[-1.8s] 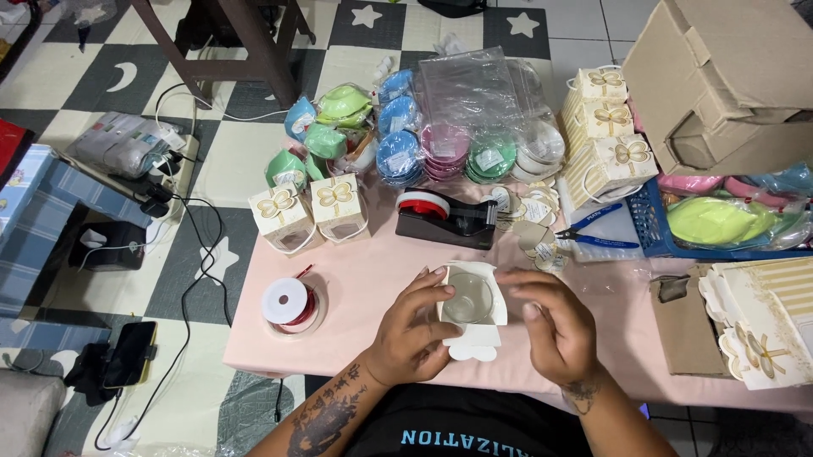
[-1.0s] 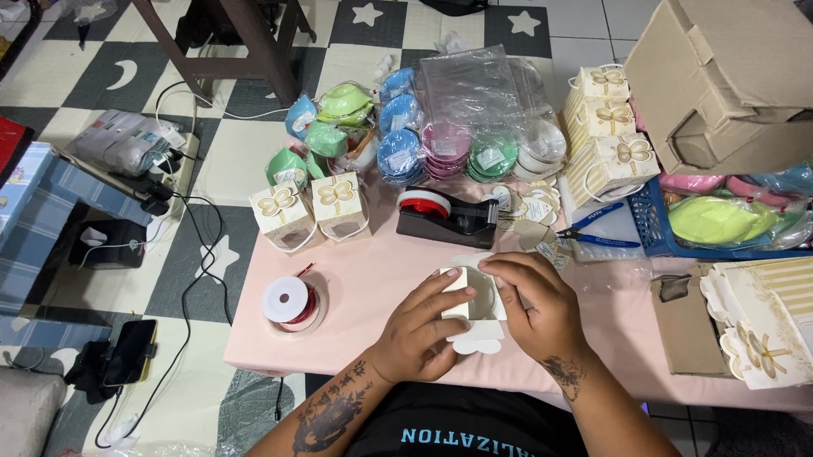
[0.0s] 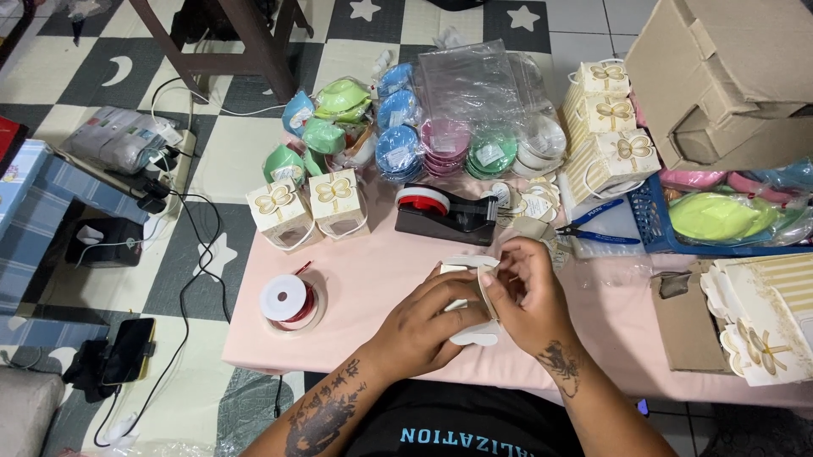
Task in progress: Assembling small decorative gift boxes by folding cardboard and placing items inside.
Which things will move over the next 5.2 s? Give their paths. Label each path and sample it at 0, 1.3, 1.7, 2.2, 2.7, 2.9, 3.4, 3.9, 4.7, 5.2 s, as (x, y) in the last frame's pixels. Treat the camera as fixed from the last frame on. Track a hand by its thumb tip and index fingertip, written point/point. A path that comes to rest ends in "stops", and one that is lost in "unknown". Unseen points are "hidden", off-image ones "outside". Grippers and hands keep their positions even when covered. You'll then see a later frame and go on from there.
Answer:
cream cardboard gift box with gold bow: (471, 300) (471, 302) (469, 299) (468, 298) (471, 298) (471, 297) (473, 298) (469, 292) (471, 288) (458, 275)
left hand: (475, 329)/(487, 314) (475, 333)/(484, 325) (458, 335)/(483, 325) (461, 335)/(481, 324) (475, 329)/(486, 316) (481, 327)/(485, 317) (485, 330)/(479, 314) (489, 330)/(466, 298) (465, 321)/(450, 249) (478, 303)/(465, 301)
right hand: (487, 277)/(499, 252) (492, 309)/(488, 273) (496, 298)/(491, 277) (491, 285)/(489, 278) (488, 283)/(487, 273) (484, 294)/(485, 273) (485, 308)/(489, 274) (506, 289)/(489, 266) (500, 317)/(504, 317) (474, 288)/(500, 301)

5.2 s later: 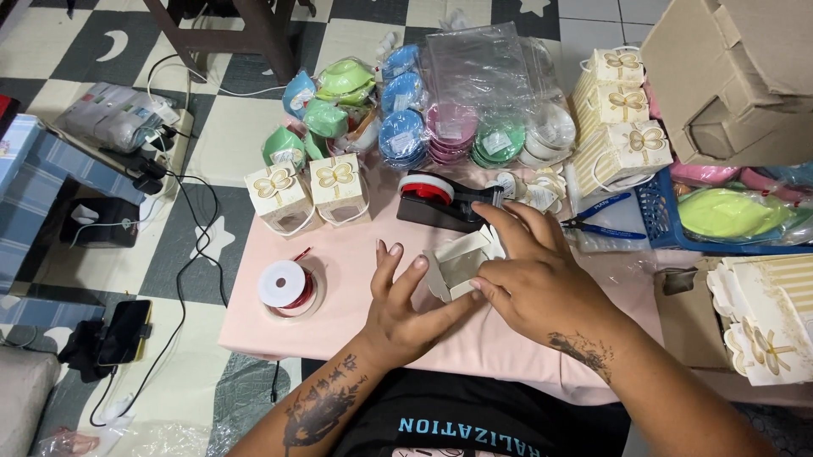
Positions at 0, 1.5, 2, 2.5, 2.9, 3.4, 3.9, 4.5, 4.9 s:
cream cardboard gift box with gold bow: (462, 267) (470, 262) (468, 262) (466, 264) (476, 276) (472, 288) (473, 279) (478, 279) (480, 276)
left hand: (482, 296)/(469, 294) (469, 294)/(466, 286) (460, 288)/(446, 296) (467, 306)/(439, 242) (483, 330)/(450, 246) (463, 312)/(461, 247) (480, 324)/(447, 242) (473, 326)/(461, 226) (474, 319)/(457, 217)
right hand: (479, 281)/(504, 294) (485, 289)/(489, 278) (478, 287)/(483, 282) (478, 279)/(471, 256) (488, 288)/(485, 275) (508, 334)/(520, 269) (477, 317)/(510, 241) (497, 298)/(486, 302) (488, 292)/(485, 277)

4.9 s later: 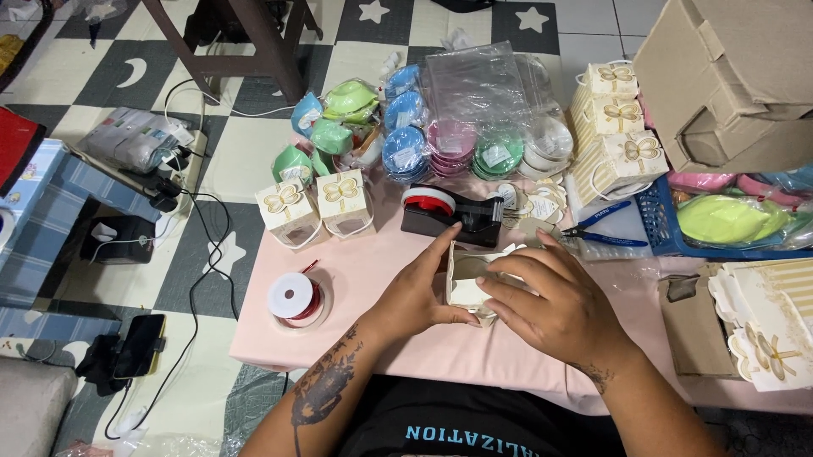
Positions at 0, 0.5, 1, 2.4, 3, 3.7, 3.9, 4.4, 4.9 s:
left hand: (476, 326)/(458, 226) (477, 326)/(460, 228) (470, 319)/(462, 235) (465, 305)/(460, 298) (465, 317)/(454, 235) (468, 310)/(483, 251) (471, 294)/(480, 260) (474, 286)/(484, 251) (473, 288)/(474, 248)
right hand: (488, 298)/(484, 284) (481, 302)/(481, 292) (467, 297)/(457, 297) (463, 307)/(470, 298) (481, 305)/(487, 306) (520, 303)/(513, 266) (515, 314)/(510, 270) (521, 276)/(513, 256) (490, 257)/(496, 268)

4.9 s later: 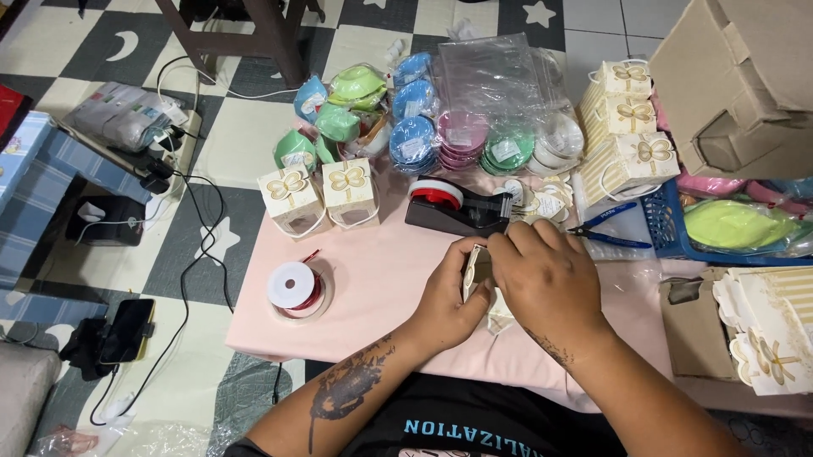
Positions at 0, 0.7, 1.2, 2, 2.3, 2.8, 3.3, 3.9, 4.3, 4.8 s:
cream cardboard gift box with gold bow: (489, 287) (488, 294) (487, 294) (494, 292) (508, 296) (493, 303) (487, 297) stops
left hand: (483, 285)/(486, 244) (469, 274)/(479, 249) (472, 286)/(468, 248) (473, 273)/(477, 245) (472, 281)/(483, 247) (498, 273)/(512, 248) (466, 306)/(445, 273) (474, 305)/(461, 261) (475, 285)/(479, 270) (474, 277)/(483, 269)
right hand: (503, 254)/(508, 266) (487, 256)/(488, 249) (488, 256)/(485, 250) (501, 323)/(511, 293) (518, 315)/(555, 268) (516, 326)/(513, 313) (506, 312)/(514, 286) (493, 312)/(515, 260) (499, 277)/(499, 256) (500, 271)/(497, 262)

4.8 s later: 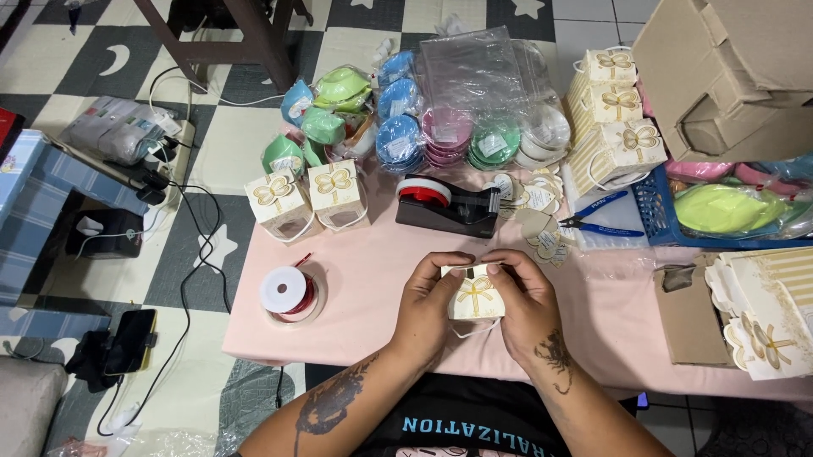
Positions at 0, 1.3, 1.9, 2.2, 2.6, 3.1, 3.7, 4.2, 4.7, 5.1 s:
left hand: (462, 273)/(471, 265) (461, 284)/(482, 267) (467, 276)/(474, 267) (468, 274)/(475, 268) (443, 293)/(441, 257) (458, 306)/(461, 294) (461, 302)/(459, 294) (459, 316)/(458, 290) (465, 309)/(465, 306) (463, 307)/(466, 308)
right hand: (488, 266)/(484, 257) (481, 295)/(480, 265) (485, 276)/(481, 256) (488, 262)/(480, 258) (518, 288)/(510, 270) (506, 295)/(511, 274) (501, 305)/(511, 288) (509, 321)/(500, 304) (506, 314)/(490, 299) (481, 280)/(469, 272)

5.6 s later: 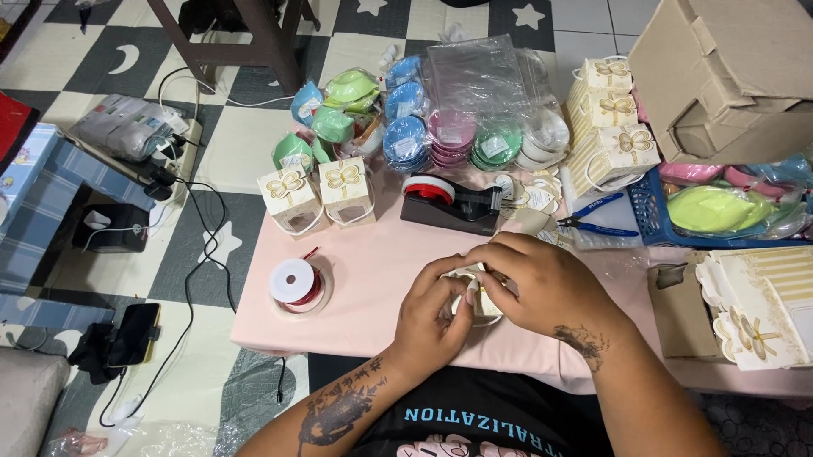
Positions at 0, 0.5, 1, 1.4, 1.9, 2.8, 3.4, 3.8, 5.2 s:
left hand: (467, 294)/(469, 295) (472, 301)/(469, 301) (474, 301)/(469, 302) (474, 296)/(468, 298) (472, 292)/(466, 293) (471, 289)/(468, 276) (468, 289)/(471, 264) (476, 286)/(478, 270) (493, 284)/(481, 270)
right hand: (489, 276)/(468, 261) (496, 293)/(485, 271) (497, 292)/(485, 273) (495, 295)/(484, 279) (495, 285)/(479, 268) (496, 287)/(498, 268) (491, 292)/(485, 275) (494, 292)/(479, 271) (490, 297)/(484, 289)

